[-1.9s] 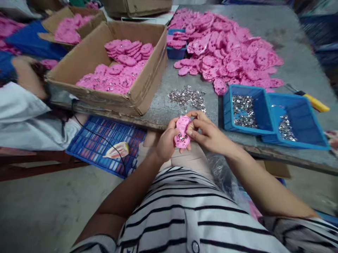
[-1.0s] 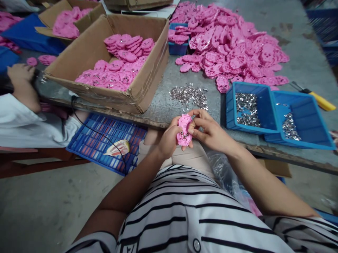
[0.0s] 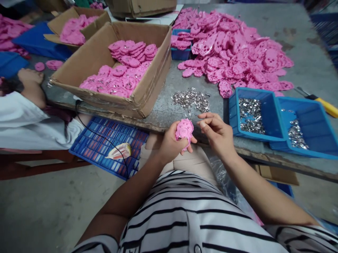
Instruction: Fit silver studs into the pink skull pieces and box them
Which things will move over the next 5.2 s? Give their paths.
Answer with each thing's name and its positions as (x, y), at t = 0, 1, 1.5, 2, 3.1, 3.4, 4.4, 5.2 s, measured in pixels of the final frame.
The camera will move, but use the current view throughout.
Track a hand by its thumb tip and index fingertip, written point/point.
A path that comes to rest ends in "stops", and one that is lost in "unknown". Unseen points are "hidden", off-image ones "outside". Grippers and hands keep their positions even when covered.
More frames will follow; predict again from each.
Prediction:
pink skull piece: (184, 131) (156, 74) (145, 52) (152, 54) hidden hidden hidden hidden
pink skull piece: (226, 89) (226, 89) (226, 89) (226, 89) (224, 79) (188, 118) (179, 113) (180, 114)
right hand: (200, 123)/(198, 127) (198, 123)/(196, 130) (197, 125)/(195, 130) (197, 126)/(196, 131) (223, 84)/(226, 77) (192, 113)/(191, 111) (212, 106)/(208, 108) unknown

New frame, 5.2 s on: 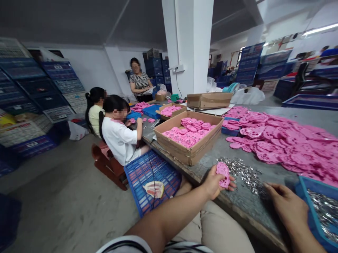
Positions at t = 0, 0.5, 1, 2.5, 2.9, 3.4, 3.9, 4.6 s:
pink skull piece: (223, 175) (229, 192) (229, 203) (228, 206) (230, 207) (231, 206) (229, 203) (227, 198)
silver stud: hidden (238, 203) (234, 212) (235, 210) hidden hidden hidden hidden
left hand: (228, 177)/(224, 168) (243, 211)/(233, 194) (235, 214)/(229, 202) (237, 226)/(230, 197) (239, 228)/(232, 201) (242, 228)/(236, 201) (241, 226)/(234, 199) (241, 225)/(231, 196)

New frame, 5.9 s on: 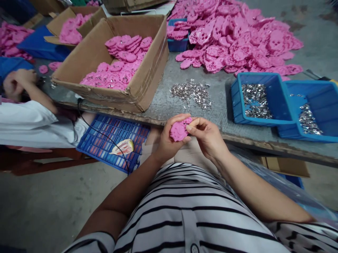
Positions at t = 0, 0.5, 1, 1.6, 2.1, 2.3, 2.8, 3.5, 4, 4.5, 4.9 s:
pink skull piece: (181, 130) (177, 123) (180, 114) (161, 102) (163, 114) (167, 118) (183, 124) (175, 126) (176, 128) stops
left hand: (193, 140)/(186, 120) (188, 132)/(179, 115) (186, 121)/(186, 104) (167, 108)/(167, 93) (166, 119)/(169, 106) (171, 123)/(174, 108) (190, 122)/(191, 120) (187, 121)/(187, 121) (189, 119)/(183, 120) (193, 122)/(188, 123) (191, 123)/(186, 125)
right hand: (184, 126)/(192, 129) (230, 101)/(236, 103) (198, 113)/(200, 115) (199, 118)/(197, 117) (191, 112)/(191, 115) (194, 112)/(193, 115) (188, 115)/(193, 123) (188, 122)/(188, 127) (185, 123)/(189, 126) (188, 121)/(191, 127) (189, 122)/(193, 126)

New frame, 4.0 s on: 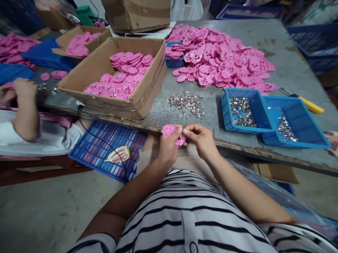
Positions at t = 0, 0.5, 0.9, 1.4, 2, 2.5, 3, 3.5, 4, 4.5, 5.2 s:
left hand: (184, 127)/(179, 127) (188, 129)/(184, 130) (186, 130)/(182, 131) (185, 129)/(183, 127) (190, 147)/(177, 128) stops
right hand: (181, 130)/(185, 133) (183, 128)/(186, 134) (185, 129)/(188, 132) (188, 128)/(190, 133) (184, 134)/(188, 140) (183, 134)/(188, 140) stops

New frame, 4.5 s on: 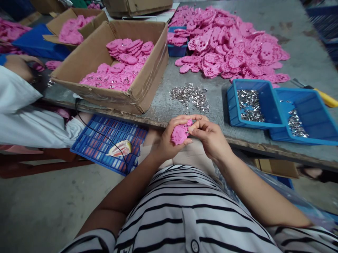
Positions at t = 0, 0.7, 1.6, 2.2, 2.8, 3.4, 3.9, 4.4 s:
left hand: (194, 144)/(189, 123) (194, 142)/(186, 121) (189, 137)/(183, 121) (186, 135)/(187, 129) (185, 135)/(189, 130) (195, 132)/(189, 124) (194, 132)/(189, 127) (192, 131)/(186, 126)
right hand: (187, 129)/(191, 132) (185, 128)/(190, 133) (241, 101)/(248, 105) (251, 111)/(247, 111) (251, 110)/(251, 107) (222, 120)/(228, 119) (195, 129)/(198, 132) (192, 128)/(197, 130)

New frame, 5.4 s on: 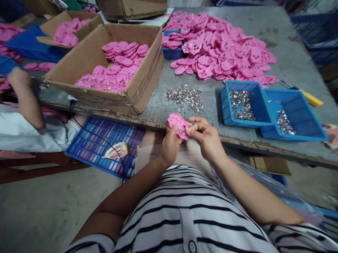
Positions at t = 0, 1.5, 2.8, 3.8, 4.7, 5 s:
pink skull piece: (178, 126) (178, 129) (179, 126) (246, 131) (200, 112) (202, 117)
silver stud: hidden hidden hidden (270, 144) (210, 120) (210, 121)
left hand: (178, 121)/(180, 115) (186, 137)/(181, 122) (186, 134)/(183, 121) (257, 142)/(253, 131) (201, 103)/(207, 108) (203, 99)/(205, 109)
right hand: (183, 129)/(189, 134) (240, 112)/(240, 111) (252, 105)/(247, 108) (276, 137)/(265, 145) (210, 118)/(215, 126) (208, 119)/(214, 128)

